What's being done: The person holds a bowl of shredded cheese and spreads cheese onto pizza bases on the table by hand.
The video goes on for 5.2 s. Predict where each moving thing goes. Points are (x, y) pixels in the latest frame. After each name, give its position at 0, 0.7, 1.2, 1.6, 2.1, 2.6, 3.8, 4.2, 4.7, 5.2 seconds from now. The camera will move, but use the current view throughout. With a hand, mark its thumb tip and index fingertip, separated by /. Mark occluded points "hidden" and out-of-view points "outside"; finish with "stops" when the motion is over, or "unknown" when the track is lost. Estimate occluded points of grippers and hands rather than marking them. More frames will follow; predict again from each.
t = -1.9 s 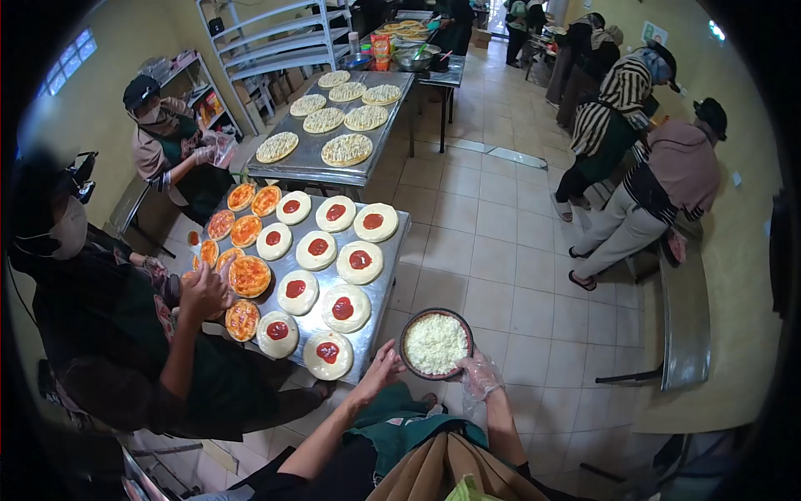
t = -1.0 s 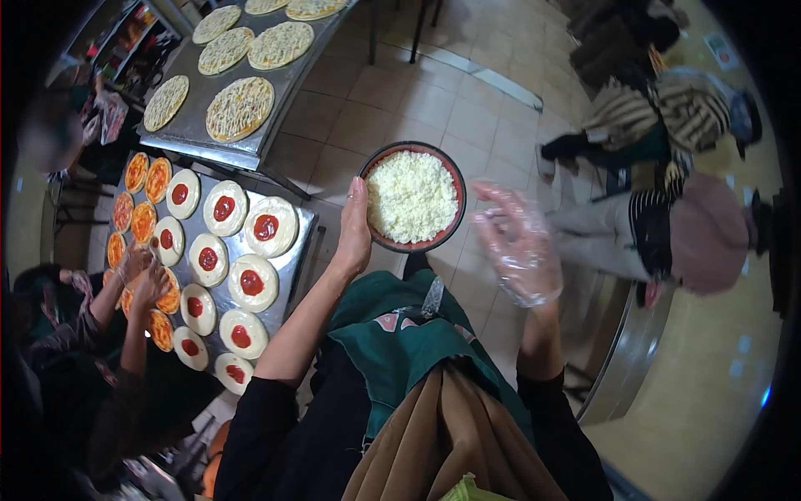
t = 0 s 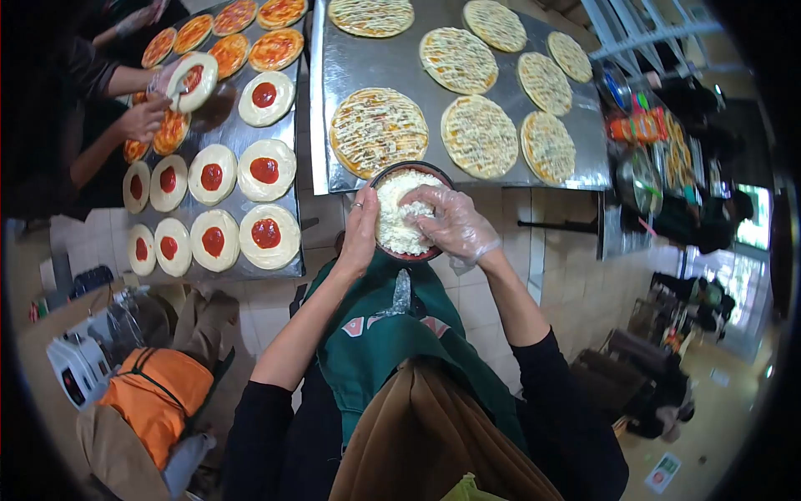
bowl of shredded cheese: (411, 212) (380, 213) (367, 236) (363, 241) (359, 243) (366, 235) (399, 186) (379, 207) (379, 218) (380, 228)
left hand: (368, 191)/(382, 182) (338, 233)/(350, 217) (330, 263)/(341, 244) (326, 269)/(336, 249) (326, 273)/(335, 250) (330, 263)/(340, 243) (359, 197)/(362, 184) (338, 233)/(350, 211) unknown
right hand: (409, 222)/(405, 204) (389, 118)/(383, 118) (378, 97)/(370, 98) (360, 93)/(354, 94) (349, 125)/(342, 125) (370, 137)/(355, 138) (407, 180)/(398, 180) (381, 90)/(376, 96) (386, 111)/(380, 111) (383, 114)/(374, 112)

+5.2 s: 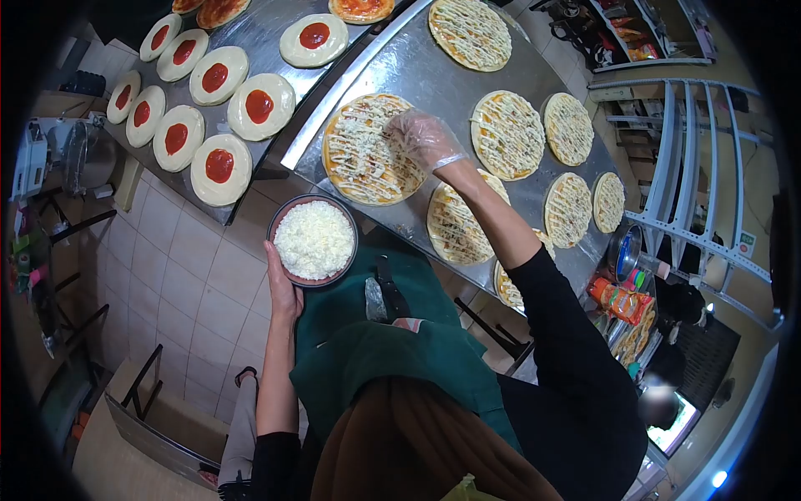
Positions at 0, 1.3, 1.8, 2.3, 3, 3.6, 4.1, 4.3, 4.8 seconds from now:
bowl of shredded cheese: (313, 240) (324, 249) (323, 251) (351, 242) (333, 242) (333, 238) (324, 237) stops
left hand: (264, 243)/(288, 230) (278, 238)/(302, 232) (279, 233)/(301, 227) (309, 218)/(333, 216) (295, 222)/(312, 220) (294, 220)/(313, 217) (284, 220)/(305, 217) stops
right hand: (396, 135)/(390, 127) (412, 178)/(409, 170) (365, 216)/(362, 209) (352, 239)/(350, 229) (396, 185)/(391, 178) (375, 174)/(373, 169) (352, 163)/(344, 157) (333, 180)/(337, 175) (328, 212)/(325, 206)

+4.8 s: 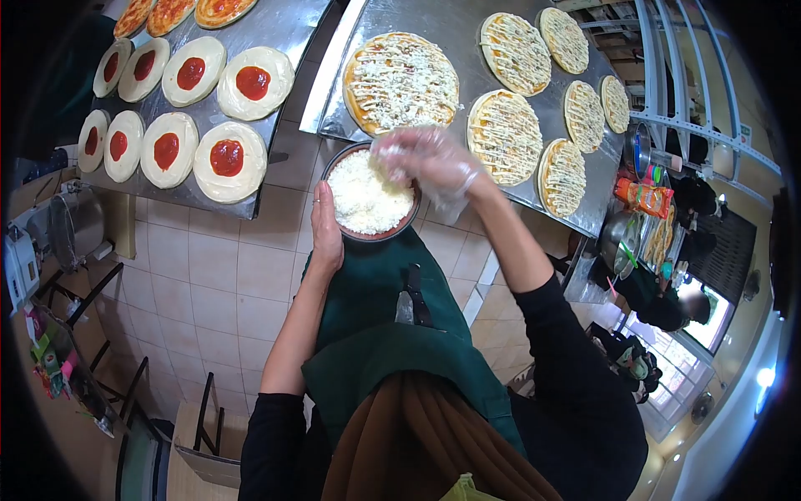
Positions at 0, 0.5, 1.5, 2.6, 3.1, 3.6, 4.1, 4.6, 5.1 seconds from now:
bowl of shredded cheese: (370, 192) (351, 198) (322, 203) (363, 171) (375, 156) (355, 182) (359, 185) (363, 187) (380, 168)
left hand: (319, 185)/(338, 176) (300, 195)/(322, 182) (266, 224)/(289, 199) (306, 194)/(321, 171) (316, 173)/(333, 153) (301, 205)/(317, 182) (305, 209)/(318, 185) (309, 212)/(323, 187) (328, 185)/(341, 165)
right hand: (383, 158)/(375, 154) (372, 84)/(368, 77) (400, 41)/(391, 39) (413, 100)/(396, 100) (433, 84)/(416, 86) (426, 38)/(422, 37) (454, 75)/(446, 74) (452, 103)/(440, 98) (441, 135)/(427, 124)

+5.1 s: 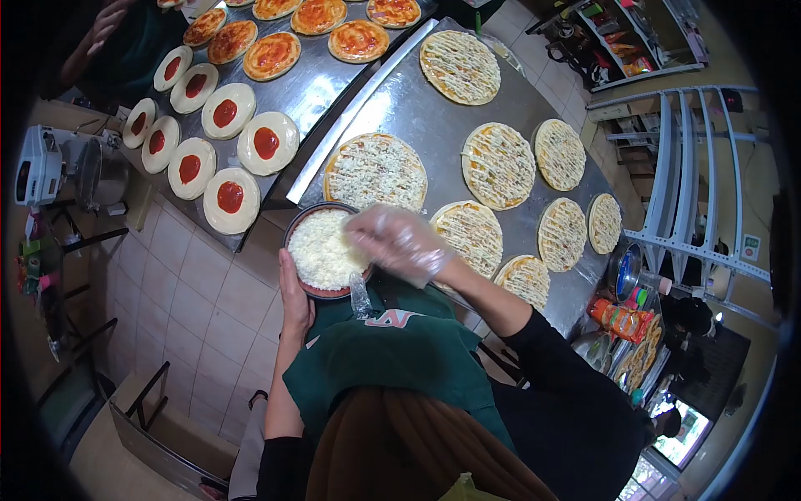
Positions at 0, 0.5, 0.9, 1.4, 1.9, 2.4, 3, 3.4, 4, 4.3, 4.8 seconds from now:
bowl of shredded cheese: (328, 250) (347, 236) (314, 254) (302, 266) (321, 243) (331, 251) (305, 268) (297, 277) (285, 292) stops
left hand: (281, 252)/(302, 238) (296, 236)/(311, 225) (267, 259)/(289, 244) (256, 277)/(277, 259) (272, 245)/(290, 230) (286, 250)/(306, 239) (260, 273)/(280, 258) unknown
right hand: (357, 241)/(352, 229) (366, 202)/(361, 202) (383, 139)/(379, 138) (355, 154)/(350, 152) (324, 215)/(320, 206) (333, 262)/(325, 258) (387, 172)/(383, 168) (384, 209)/(384, 205) (363, 224)/(358, 220) (373, 179)/(368, 172) (370, 193)/(370, 187)

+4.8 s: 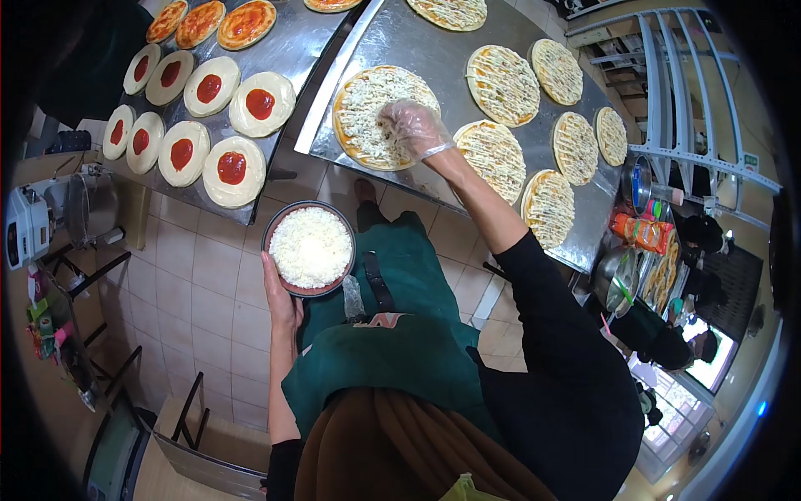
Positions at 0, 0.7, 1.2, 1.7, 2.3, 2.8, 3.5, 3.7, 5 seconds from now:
bowl of shredded cheese: (309, 248) (314, 252) (349, 237) (448, 207) (457, 216) (435, 254) (439, 260) (441, 259) (455, 239)
left hand: (261, 254)/(284, 238) (266, 256)/(289, 241) (303, 233)/(317, 218) (408, 191)/(416, 179) (415, 215)/(426, 203) (400, 262)/(409, 245) (405, 269)/(411, 250) (405, 268)/(411, 249) (421, 244)/(428, 229)
right hand: (385, 121)/(384, 117) (395, 127)/(387, 119) (372, 215)/(365, 198) (459, 206)/(449, 196) (514, 164)/(505, 163) (518, 152)/(511, 148) (487, 144)/(482, 139) (486, 155)/(472, 148) (525, 170)/(517, 165)

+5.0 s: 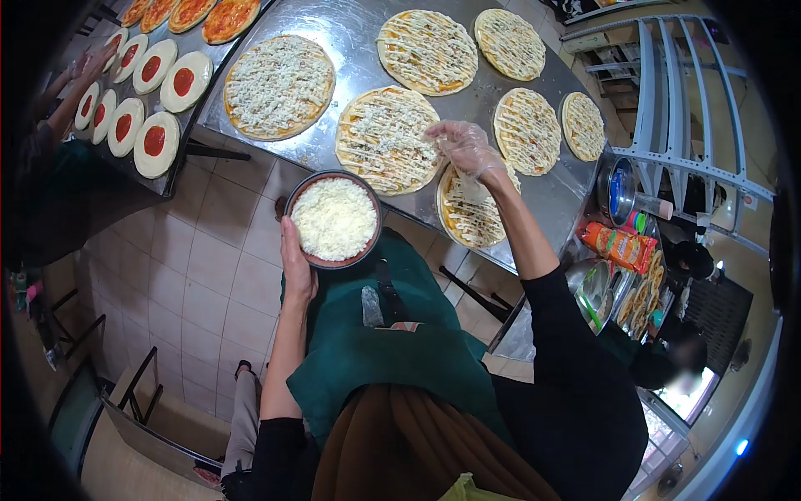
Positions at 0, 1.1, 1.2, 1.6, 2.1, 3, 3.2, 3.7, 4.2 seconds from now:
bowl of shredded cheese: (333, 219) (313, 235) (312, 235) (318, 235) (337, 215) (286, 223) (282, 221) (272, 218) (269, 201)
left hand: (284, 220)/(305, 206) (265, 240)/(286, 226) (265, 240)/(286, 226) (270, 239)/(290, 224) (287, 214)/(305, 200) (239, 235)/(258, 220) (236, 231)/(255, 216) (225, 225)/(246, 210) (220, 208)/(242, 191)
right hand: (436, 142)/(428, 137) (363, 121)/(356, 117) (361, 126)/(351, 119) (354, 148)/(342, 139) (322, 134)/(317, 134) (308, 91)/(303, 87) (304, 105)/(294, 101) (304, 100)/(286, 94) (263, 104)/(261, 103)

